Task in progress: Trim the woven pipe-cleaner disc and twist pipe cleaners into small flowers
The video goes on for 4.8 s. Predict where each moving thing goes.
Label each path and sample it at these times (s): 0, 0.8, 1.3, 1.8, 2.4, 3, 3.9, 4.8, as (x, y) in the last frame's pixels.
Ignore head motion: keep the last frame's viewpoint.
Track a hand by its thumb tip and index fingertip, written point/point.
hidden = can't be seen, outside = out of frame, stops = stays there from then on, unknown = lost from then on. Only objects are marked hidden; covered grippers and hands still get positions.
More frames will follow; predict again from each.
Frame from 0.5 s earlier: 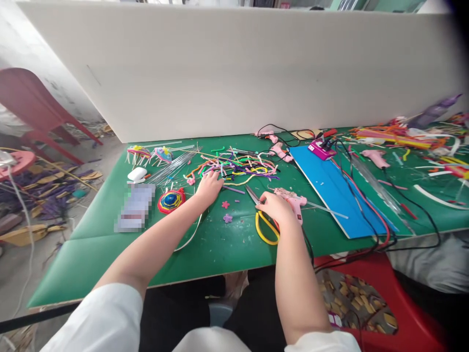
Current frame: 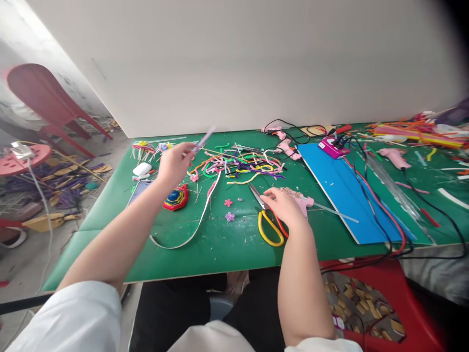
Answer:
short pale pink pipe cleaner: (204, 140) (198, 169) stops
twisted pink pipe-cleaner flower with stem: (193, 177) (192, 176) (192, 175) (234, 200) (231, 202) (227, 200) stops
left hand: (194, 155)/(198, 151) (196, 174)/(199, 170) (199, 176)/(199, 175) (238, 205)/(241, 191) (232, 208)/(232, 202) (227, 204)/(224, 196) (226, 199)/(225, 190) (224, 203)/(229, 199)
right hand: (262, 197)/(264, 197) (259, 200)/(259, 199) (258, 198)/(257, 197) (239, 199)/(236, 199) (235, 196)/(238, 204) (231, 195)/(233, 203) (230, 195)/(231, 194) (231, 198)/(226, 200)

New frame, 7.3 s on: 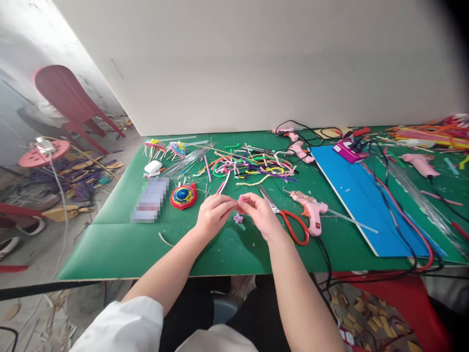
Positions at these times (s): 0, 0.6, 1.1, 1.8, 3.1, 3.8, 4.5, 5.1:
twisted pink pipe-cleaner flower with stem: (238, 204) (237, 203) (235, 201) (240, 199) (252, 197) (240, 209) (234, 194) (229, 182)
left hand: (234, 207)/(238, 204) (234, 203)/(235, 203) (233, 198)/(233, 203) (237, 206)/(240, 201) (240, 207)/(238, 215) (234, 205)/(234, 202) (228, 163)/(236, 160) (255, 147)/(251, 148)
right hand: (238, 201)/(238, 202) (238, 197)/(235, 199) (237, 203)/(232, 203) (240, 200)/(239, 209) (254, 194)/(251, 196) (240, 215)/(243, 222) (245, 209)/(238, 207) (261, 206)/(254, 206)

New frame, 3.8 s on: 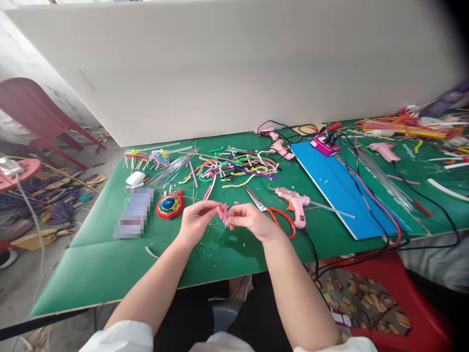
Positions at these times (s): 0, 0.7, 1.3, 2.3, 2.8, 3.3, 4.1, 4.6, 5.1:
twisted pink pipe-cleaner flower with stem: (224, 212) (216, 198) (210, 187) stops
yellow pipe cleaner: hidden hidden hidden (228, 146) (228, 146) (218, 150) (257, 168) (269, 161) (283, 186)
purple pipe cleaner: hidden hidden (259, 139) (257, 190) (257, 190) (257, 190) (257, 190) (257, 190) hidden
left hand: (220, 208)/(220, 205) (212, 167)/(220, 163) (237, 149)/(233, 151) (232, 135)/(231, 135) (226, 155)/(236, 151) (216, 144)/(214, 146) (244, 178)/(246, 174) (230, 180)/(235, 182) (262, 183)/(262, 183)
right hand: (226, 218)/(230, 224) (231, 211)/(225, 210) (246, 206)/(240, 207) (254, 192)/(251, 183) (256, 188)/(257, 172) (255, 190)/(252, 179) (268, 180)/(260, 184) (272, 180)/(266, 178) (261, 184)/(256, 187)

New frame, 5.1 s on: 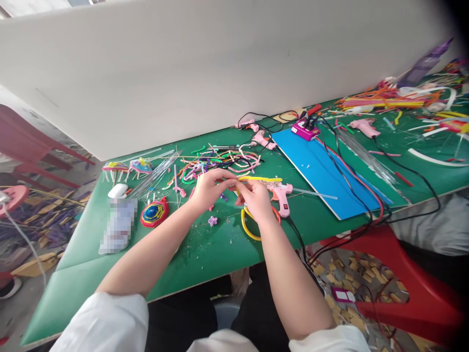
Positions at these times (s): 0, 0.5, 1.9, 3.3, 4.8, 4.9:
yellow pipe cleaner: (256, 179) (231, 193) (231, 185) (226, 202) (227, 181) (228, 179)
left hand: (235, 180)/(237, 179) (237, 179)/(233, 184) (234, 187)/(234, 191) (229, 185)/(227, 190) (218, 182)/(218, 179) (215, 182)/(213, 179)
right hand: (234, 180)/(232, 184) (240, 181)/(237, 173) (239, 185)/(236, 186) (234, 186)/(231, 191) (243, 186)/(238, 182) (248, 184)/(244, 181)

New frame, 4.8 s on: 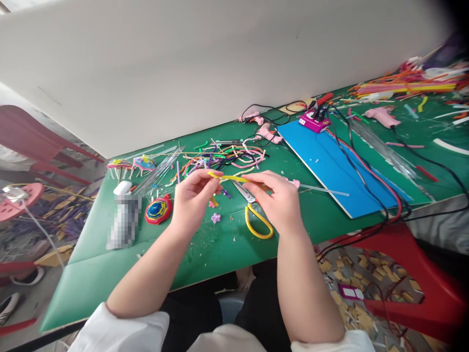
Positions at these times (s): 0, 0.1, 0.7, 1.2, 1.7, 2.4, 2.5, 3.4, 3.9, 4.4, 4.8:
yellow pipe cleaner: (229, 178) (230, 176) (232, 190) (225, 204) (215, 223) (207, 214) (204, 212) (214, 215) (205, 206) (198, 198) (198, 202)
left hand: (219, 179)/(220, 176) (215, 179)/(214, 176) (222, 198)/(234, 189) (212, 211)/(226, 210) (201, 222)/(215, 228) (200, 219)/(200, 218) (198, 217)/(199, 215) (205, 224)/(209, 221) (198, 208)/(202, 205) (191, 202)/(193, 197) (190, 202)/(192, 198)
right hand: (246, 184)/(241, 179) (251, 181)/(247, 177) (236, 192)/(232, 190) (227, 205)/(227, 202) (220, 225)/(220, 226) (210, 210)/(216, 213) (210, 208)/(215, 212) (214, 211)/(220, 222) (209, 206)/(210, 212) (200, 201)/(198, 204) (196, 209)/(197, 206)

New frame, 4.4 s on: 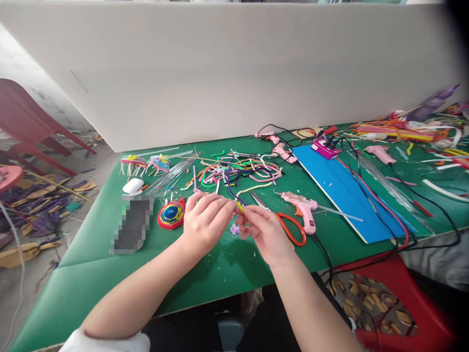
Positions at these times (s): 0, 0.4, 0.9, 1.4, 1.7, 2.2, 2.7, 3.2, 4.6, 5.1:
yellow pipe cleaner: (240, 207) (242, 211) (247, 215) (247, 222) (245, 215) (243, 220) (235, 219) (206, 210) (211, 225) (206, 215)
left hand: (230, 210)/(236, 205) (231, 211)/(237, 207) (241, 220)/(243, 221) (245, 219)/(246, 221) (245, 216)/(244, 212) (234, 220)/(235, 221) (236, 218)/(231, 227) (193, 211)/(194, 216) (201, 218)/(205, 210) (203, 222)/(208, 206)
right hand: (244, 210)/(239, 213) (242, 218)/(239, 215) (249, 218)/(240, 215) (250, 221)/(249, 217) (248, 211)/(249, 210) (244, 216)/(239, 212) (247, 217)/(238, 216) (221, 212)/(216, 212) (211, 223)/(207, 220) (207, 220)/(206, 221)

